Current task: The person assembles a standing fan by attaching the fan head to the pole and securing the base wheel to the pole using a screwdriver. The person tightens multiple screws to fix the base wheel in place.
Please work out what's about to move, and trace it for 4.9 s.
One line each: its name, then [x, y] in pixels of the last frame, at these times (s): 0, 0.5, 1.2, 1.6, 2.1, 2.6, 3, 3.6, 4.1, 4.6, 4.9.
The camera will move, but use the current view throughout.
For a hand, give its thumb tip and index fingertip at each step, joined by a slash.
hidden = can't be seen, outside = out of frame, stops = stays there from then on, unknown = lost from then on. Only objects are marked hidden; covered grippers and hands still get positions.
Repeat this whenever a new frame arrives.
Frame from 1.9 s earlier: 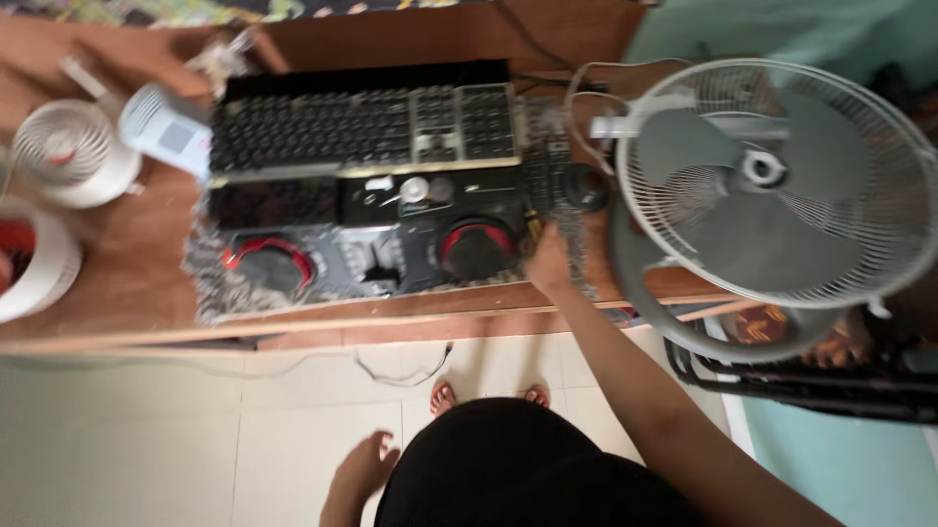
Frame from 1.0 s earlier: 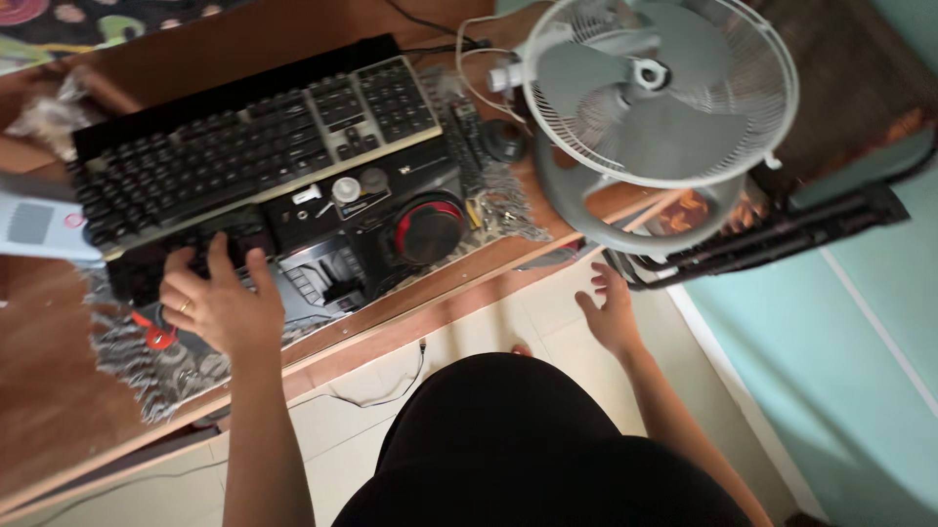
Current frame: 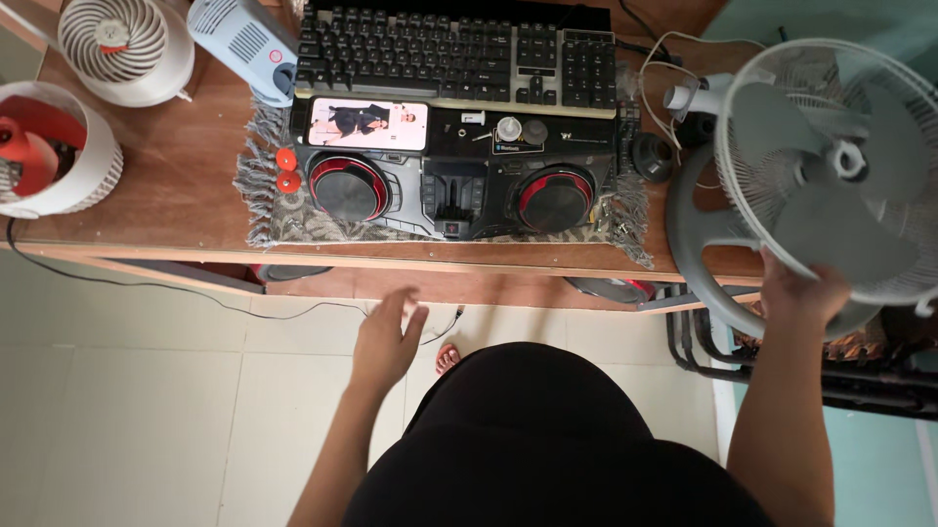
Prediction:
large white fan grille with gray blades: [847, 168] [875, 236] [756, 212] [494, 207] [236, 333] [116, 318] [92, 254] [178, 155] [66, 206] [84, 254] [138, 253]
small white fan with red blades: [51, 149] [51, 149] [51, 149] [51, 149] [51, 149] [51, 149] [51, 149] [74, 108] [56, 110] stops
left hand: [423, 315]/[413, 295] [441, 410]/[443, 405] [449, 375]/[432, 386] [387, 401]/[382, 404] [229, 478]/[233, 457] [42, 440]/[61, 421] [53, 212]/[49, 206] [83, 149]/[52, 134] outside/[48, 166] [21, 344]/[43, 312] [111, 339]/[90, 309]
right hand: [826, 254]/[813, 229] [881, 346]/[875, 307] [844, 353]/[820, 305] [689, 286]/[654, 239] [498, 308]/[454, 300] [380, 316]/[357, 307] [374, 317]/[364, 297] [407, 286]/[417, 256] [338, 297]/[330, 287] [331, 320]/[323, 311] [350, 310]/[339, 305]

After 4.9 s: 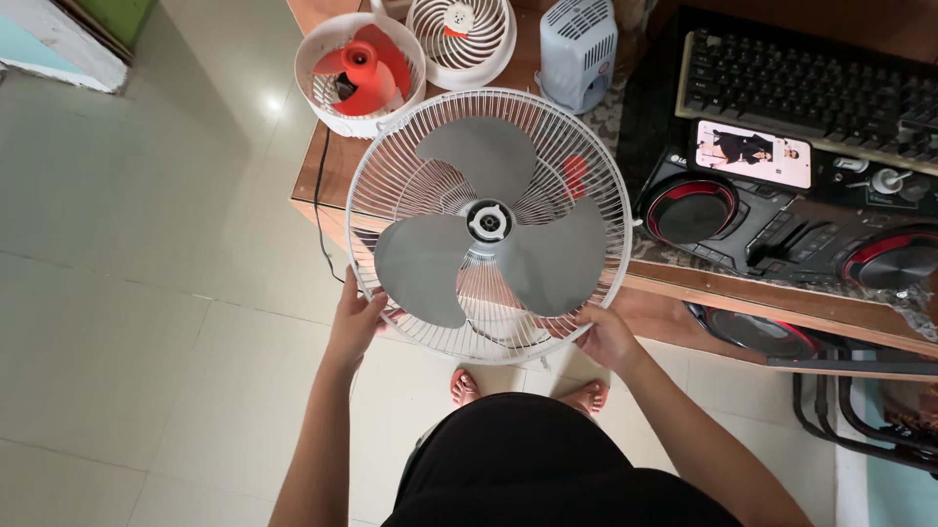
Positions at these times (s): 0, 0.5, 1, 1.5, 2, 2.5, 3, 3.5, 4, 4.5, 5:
large white fan grille with gray blades: [488, 227] [498, 215] [488, 228] [486, 212] [473, 201] [495, 200] [497, 184] [497, 184] [497, 184] hidden hidden
small white fan with red blades: [361, 73] [361, 73] [360, 50] [375, 24] [392, 12] [392, 12] [392, 12] hidden hidden hidden hidden
left hand: [384, 295]/[357, 259] [356, 218]/[338, 211] [350, 96]/[307, 83] [362, 75]/[340, 59] [345, 91]/[313, 83] [311, 260]/[265, 254] [408, 241]/[364, 213] [653, 297]/[634, 249] outside outside outside
right hand: [579, 319]/[562, 310] [582, 311]/[567, 302] [561, 328]/[544, 310] [552, 317]/[535, 300] [546, 285]/[528, 281] [561, 296]/[548, 295] [599, 333]/[591, 320] [736, 442]/[717, 435] [852, 520]/[837, 507] outside outside

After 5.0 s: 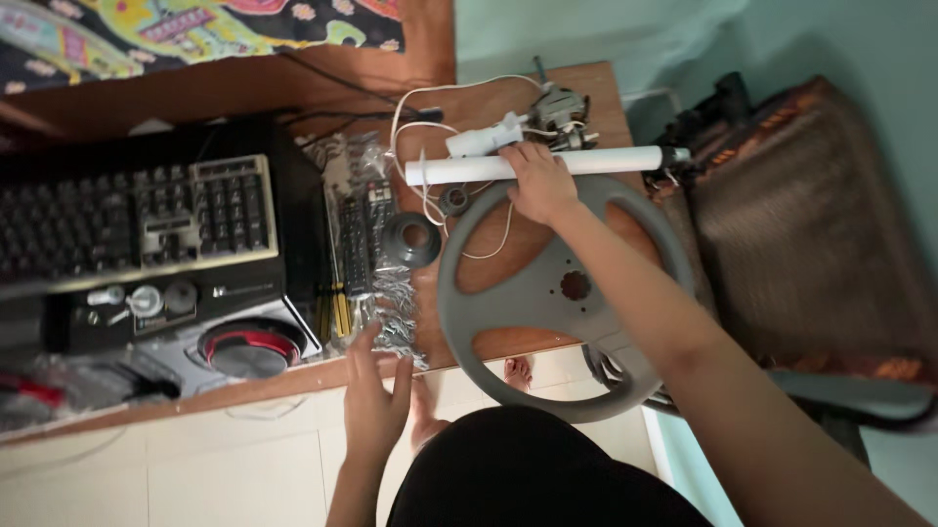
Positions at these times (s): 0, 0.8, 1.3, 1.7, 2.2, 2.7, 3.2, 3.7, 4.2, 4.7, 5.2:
white fan pole with square mounting plate: [542, 164] [572, 150] [665, 207] [762, 170] [797, 219] [754, 211] [730, 222] [733, 232] stops
left hand: [409, 359]/[375, 324] [409, 394]/[371, 362] [422, 400]/[378, 344] [578, 367]/[544, 305] [607, 355]/[588, 288] [441, 383]/[414, 344] [428, 389]/[401, 353] [450, 389]/[425, 350] [379, 374]/[357, 355] [349, 333]/[348, 315] [372, 337]/[371, 328]
right hand: [512, 193]/[504, 152] [568, 189]/[558, 143] [629, 266]/[591, 246] [604, 323]/[549, 319] [674, 281]/[713, 246] [644, 247]/[683, 238] [624, 256]/[670, 241] [626, 282]/[693, 247] [646, 322]/[701, 292] [547, 371]/[556, 342] [526, 375]/[524, 349]

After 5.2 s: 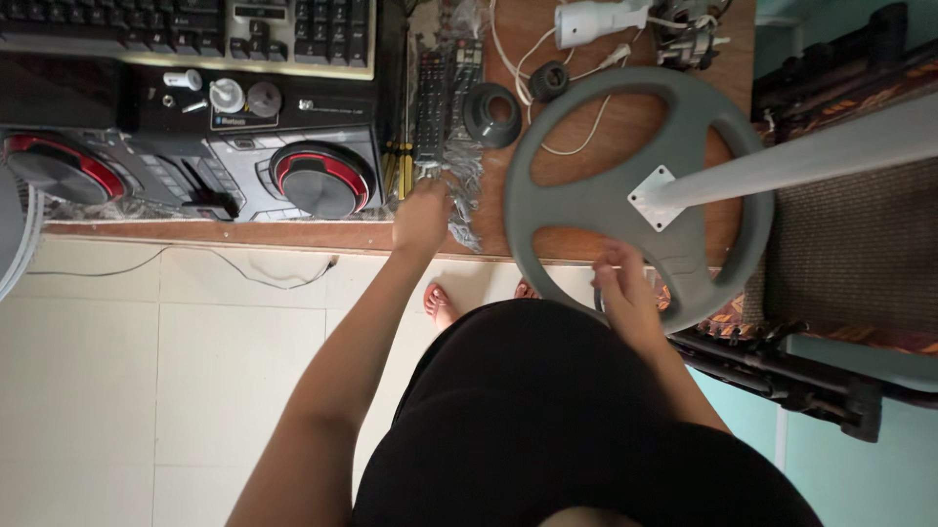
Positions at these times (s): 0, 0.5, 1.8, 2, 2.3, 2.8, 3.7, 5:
white fan pole with square mounting plate: [806, 158] [806, 158] [806, 158] [806, 158] [806, 158] [806, 158] outside [922, 173]
small metal screw: hidden [565, 263] [632, 289] [637, 287] [692, 251] [689, 244] hidden [686, 246]
left hand: [448, 197]/[449, 188] [577, 268]/[577, 258] [665, 282]/[664, 301] [668, 283]/[652, 300] [644, 269]/[647, 289] [695, 240]/[687, 240] [799, 253]/[812, 199] [653, 268]/[662, 277]
right hand: [605, 268]/[606, 244] [590, 254]/[577, 265] [696, 305]/[698, 301] [707, 305]/[712, 301] [740, 265]/[747, 254] [732, 258]/[738, 254] [723, 261]/[729, 254] [716, 267]/[714, 252]

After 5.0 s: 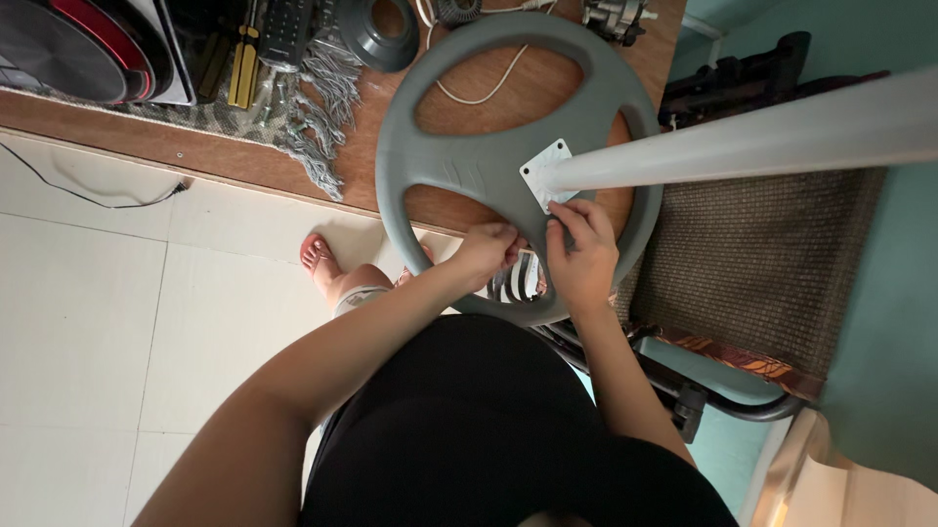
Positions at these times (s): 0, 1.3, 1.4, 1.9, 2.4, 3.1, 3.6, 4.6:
gray wheel-shaped fan base: [519, 167] [519, 165] [520, 169] [523, 175] [525, 178] [518, 179] [478, 214] [473, 221]
white fan pole with square mounting plate: [747, 143] [724, 154] [730, 155] [771, 152] [785, 106] [777, 105] [705, 158] [694, 122]
left hand: [516, 226]/[523, 238] [521, 220]/[522, 219] [521, 222]/[524, 220] [517, 216]/[519, 217] [524, 207]/[531, 205] [546, 204]/[560, 203] [500, 237]/[516, 237] [486, 237]/[500, 231]
right hand: [553, 220]/[554, 203] [569, 199]/[637, 168] [569, 196]/[637, 154] [610, 197]/[598, 205] [612, 183]/[589, 204] [610, 186]/[587, 200] [561, 207]/[546, 222] [554, 222]/[536, 234]

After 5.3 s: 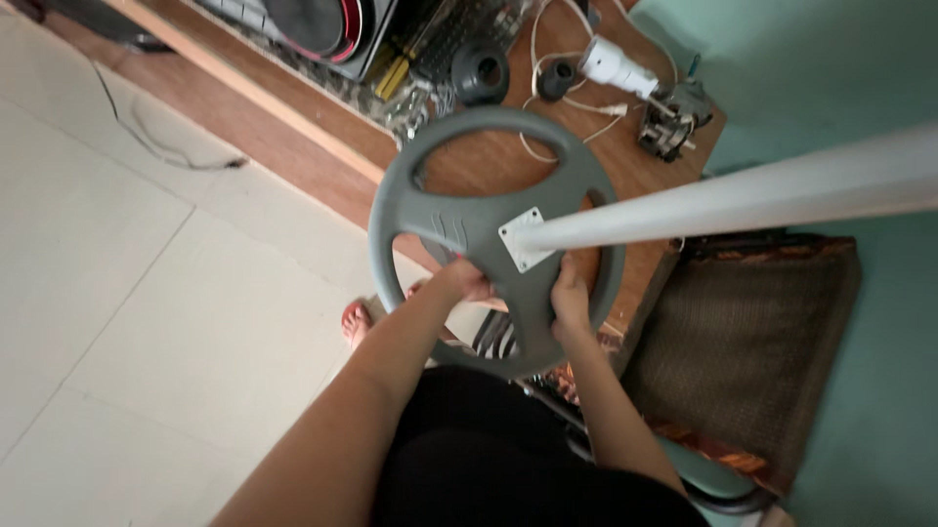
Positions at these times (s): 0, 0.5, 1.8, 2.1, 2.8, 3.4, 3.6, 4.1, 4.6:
white fan pole with square mounting plate: [733, 201] [725, 210] [721, 249] [722, 253] [720, 249] [714, 239] stops
left hand: [504, 254]/[519, 257] [510, 248]/[526, 249] [518, 256]/[529, 259] [515, 252]/[530, 263] [520, 269]/[526, 272] [519, 257]/[526, 267] stops
right hand: [571, 257]/[550, 266] [535, 257]/[568, 236] [541, 263]/[567, 243] [541, 265]/[568, 244] [540, 263]/[566, 243] stops

